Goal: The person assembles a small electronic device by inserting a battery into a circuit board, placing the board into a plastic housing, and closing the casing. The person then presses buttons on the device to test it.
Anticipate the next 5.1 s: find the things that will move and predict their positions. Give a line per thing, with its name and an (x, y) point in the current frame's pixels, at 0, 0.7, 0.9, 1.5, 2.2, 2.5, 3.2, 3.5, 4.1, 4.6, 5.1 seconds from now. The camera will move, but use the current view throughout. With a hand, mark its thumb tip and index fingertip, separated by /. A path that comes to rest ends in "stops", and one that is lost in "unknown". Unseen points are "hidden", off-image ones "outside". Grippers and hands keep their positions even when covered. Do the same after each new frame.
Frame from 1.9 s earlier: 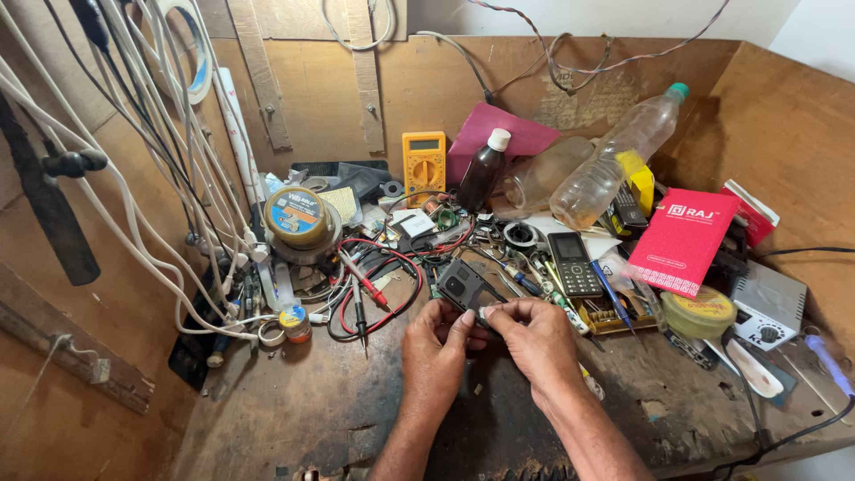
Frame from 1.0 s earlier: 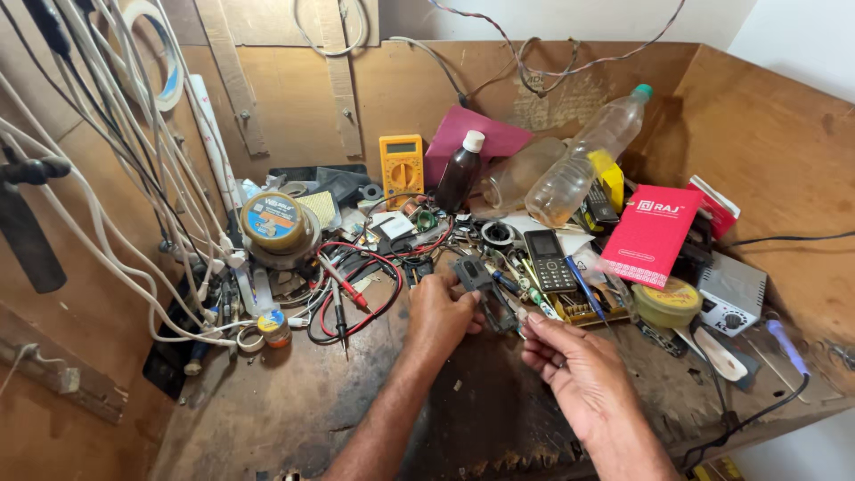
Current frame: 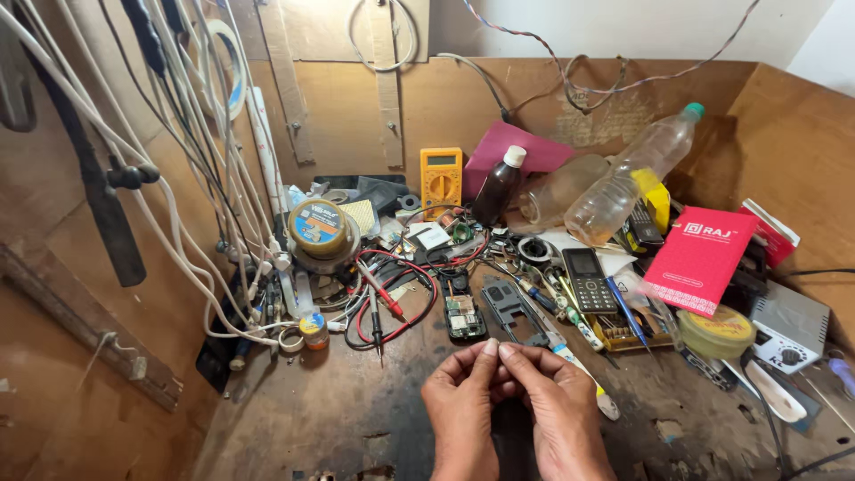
opened black phone body with exposed circuit board: (461, 307) (461, 307) (461, 307) (461, 307) (470, 309) (455, 323) (450, 324) (448, 317) hidden hidden (455, 311)
grey plastic phone housing: (513, 313) (513, 313) (513, 313) (513, 313) (507, 291) (500, 297) (498, 301) (497, 300) (491, 285) stops
small white SIM card: (494, 343) (479, 355) (479, 356) hidden hidden hidden hidden hidden hidden hidden hidden
left hand: (490, 344)/(494, 348) (469, 351)/(478, 347) (470, 350)/(459, 333) (446, 326)/(433, 304) (475, 335)/(438, 286) (455, 353)/(429, 299) (452, 357)/(426, 304) (452, 353)/(422, 299) (464, 302)/(437, 254) (490, 289)/(497, 234) (551, 308)/(577, 251)
right hand: (507, 354)/(502, 351) (501, 363)/(498, 349) (493, 370)/(485, 347) (495, 338)/(502, 333) (507, 315)/(512, 310) (508, 317)/(512, 313) (507, 319)/(511, 315) (504, 318)/(508, 312) (495, 285)/(500, 282) (515, 272)/(519, 269) (585, 278)/(593, 263)

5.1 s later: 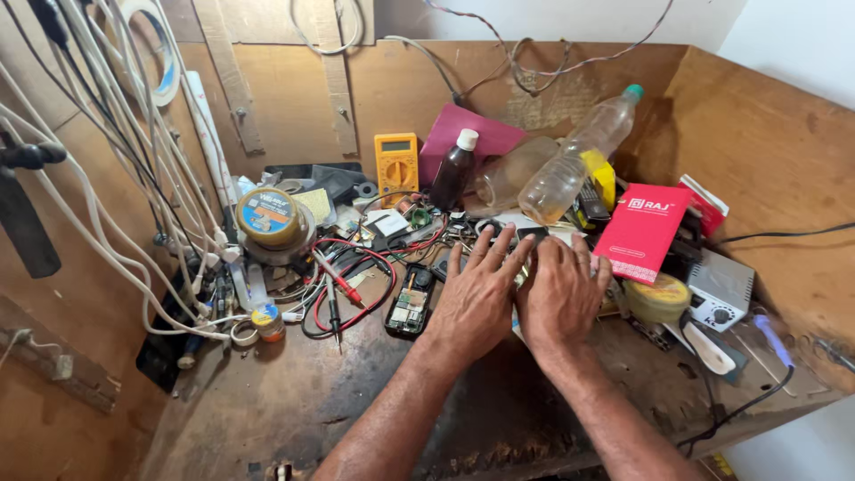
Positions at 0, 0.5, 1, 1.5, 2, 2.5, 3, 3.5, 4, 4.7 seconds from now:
opened black phone body with exposed circuit board: (410, 302) (411, 300) (413, 297) (406, 311) (407, 307) (389, 313) (385, 315) stops
grey plastic phone housing: (444, 266) (444, 266) (452, 276) (453, 278) (456, 285) (459, 297) (443, 291) (447, 301) stops
left hand: (504, 294)/(525, 236) (423, 283)/(390, 233) (421, 330)/(388, 281) (410, 343)/(371, 284) (407, 344)/(377, 289) (396, 337)/(357, 298) (391, 342)/(356, 304) stops
right hand: (536, 263)/(543, 248) (471, 267)/(471, 255) (456, 300)/(459, 296) (450, 300)/(451, 293) (466, 296)/(463, 291) (477, 317)/(481, 311) (445, 318)/(449, 311) (463, 298)/(466, 297) (436, 325)/(441, 319) (454, 280)/(460, 283)

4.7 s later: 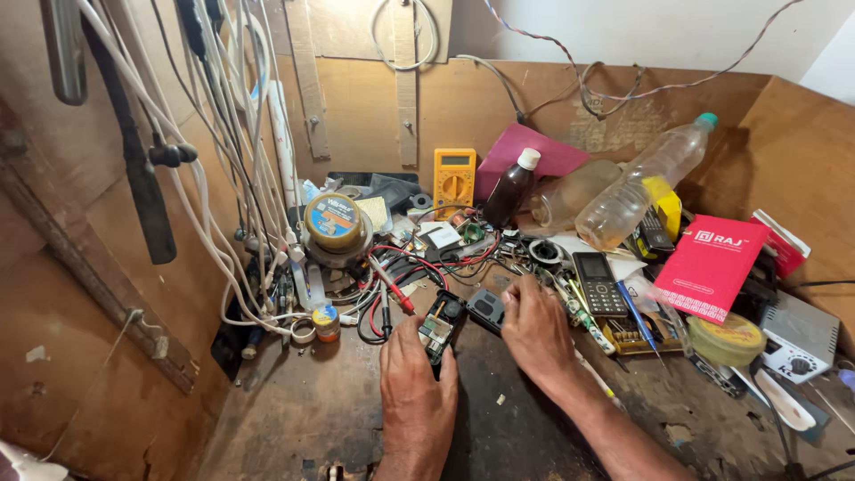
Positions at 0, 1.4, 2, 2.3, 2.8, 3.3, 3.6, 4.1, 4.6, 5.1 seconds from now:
opened black phone body with exposed circuit board: (440, 326) (484, 312) (470, 312) stops
grey plastic phone housing: (490, 311) (528, 276) (537, 285) (541, 290) (549, 298) stops
left hand: (446, 351)/(416, 315) (484, 330)/(451, 277) (477, 325)/(445, 282) stops
right hand: (506, 293)/(512, 297) (522, 274)/(524, 272) (477, 289)/(480, 283) (477, 293)/(480, 288) (485, 292)/(488, 288) (484, 291)/(488, 287) (484, 290)/(488, 286) (481, 292)/(486, 288) (479, 293)/(483, 292) (474, 298)/(477, 294)

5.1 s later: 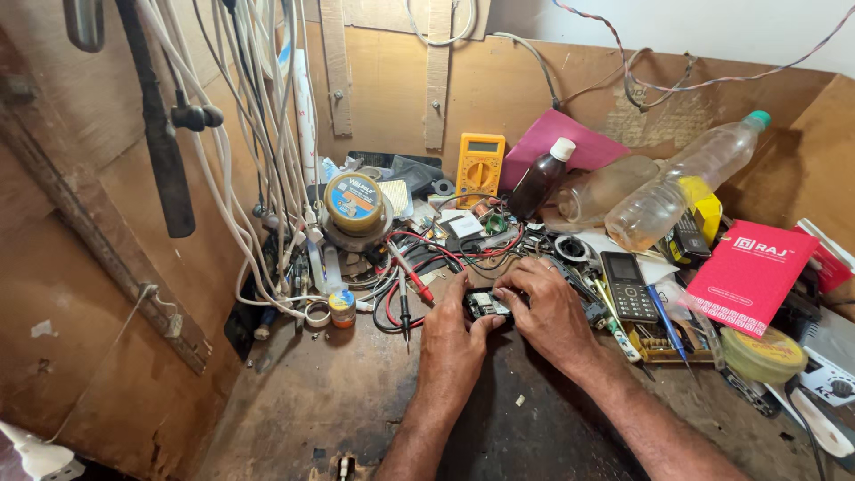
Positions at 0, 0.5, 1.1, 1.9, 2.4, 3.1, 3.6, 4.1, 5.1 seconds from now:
right hand: (498, 292)/(500, 288) (499, 293)/(499, 290) (525, 287)/(520, 272) (516, 308)/(515, 293) (516, 312)/(514, 293) (507, 319)/(503, 301) (514, 309)/(511, 298) (507, 320)/(500, 304) (523, 315)/(523, 289)

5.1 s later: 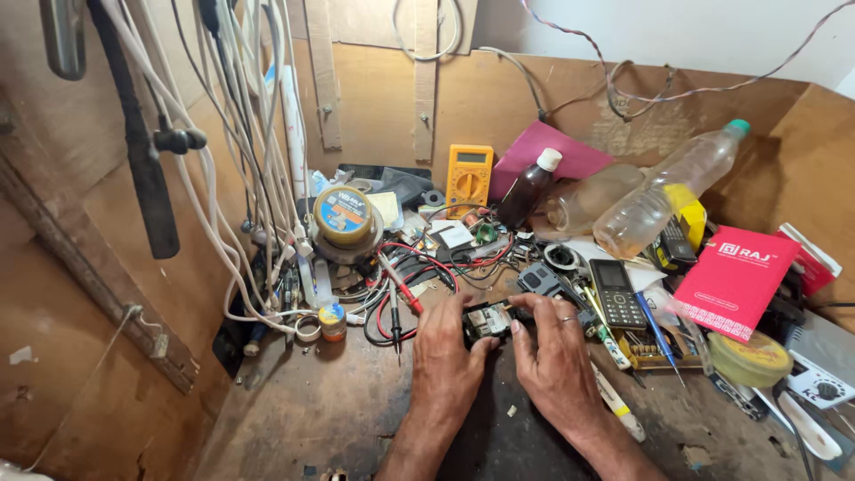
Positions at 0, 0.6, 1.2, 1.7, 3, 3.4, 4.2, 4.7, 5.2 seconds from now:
opened black phone body with exposed circuit board: (492, 321) (479, 313) (477, 313) (481, 311) (486, 312) (478, 312) (484, 308) (484, 309) (476, 313)
left hand: (493, 342)/(468, 295) (491, 328)/(471, 295) (483, 330)/(467, 296) (489, 329)/(469, 293) (488, 334)/(471, 293) (488, 336)/(474, 293) (479, 320)/(471, 288) stops
right hand: (517, 325)/(516, 298) (504, 338)/(499, 306) (494, 339)/(486, 306) (507, 329)/(496, 302) (521, 324)/(523, 299) (494, 306)/(512, 305) (493, 327)/(498, 319) (501, 327)/(505, 319) (495, 307)/(505, 304)

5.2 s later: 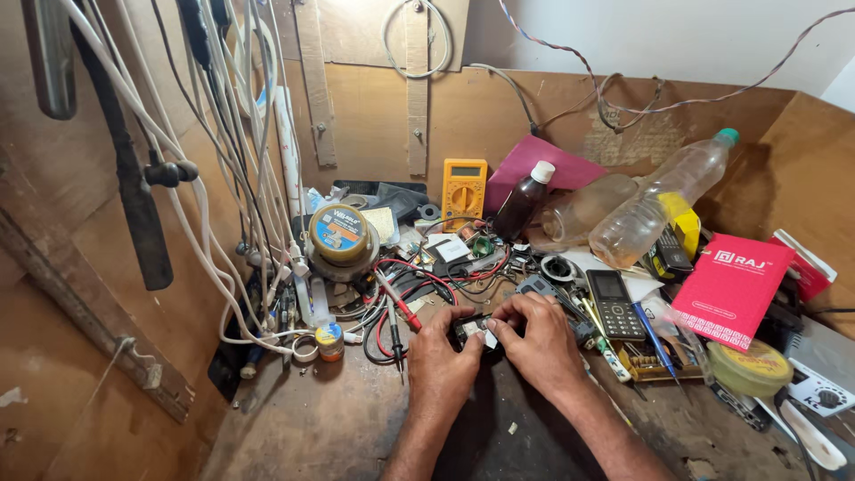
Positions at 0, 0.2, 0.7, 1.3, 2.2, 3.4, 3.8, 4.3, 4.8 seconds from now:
left hand: (478, 334)/(468, 312) (479, 332)/(469, 310) (479, 333)/(469, 312) (480, 332)/(468, 312) (478, 333)/(466, 312) (478, 333)/(467, 310) (485, 335)/(466, 310) (480, 350)/(461, 303) (474, 360)/(471, 332)

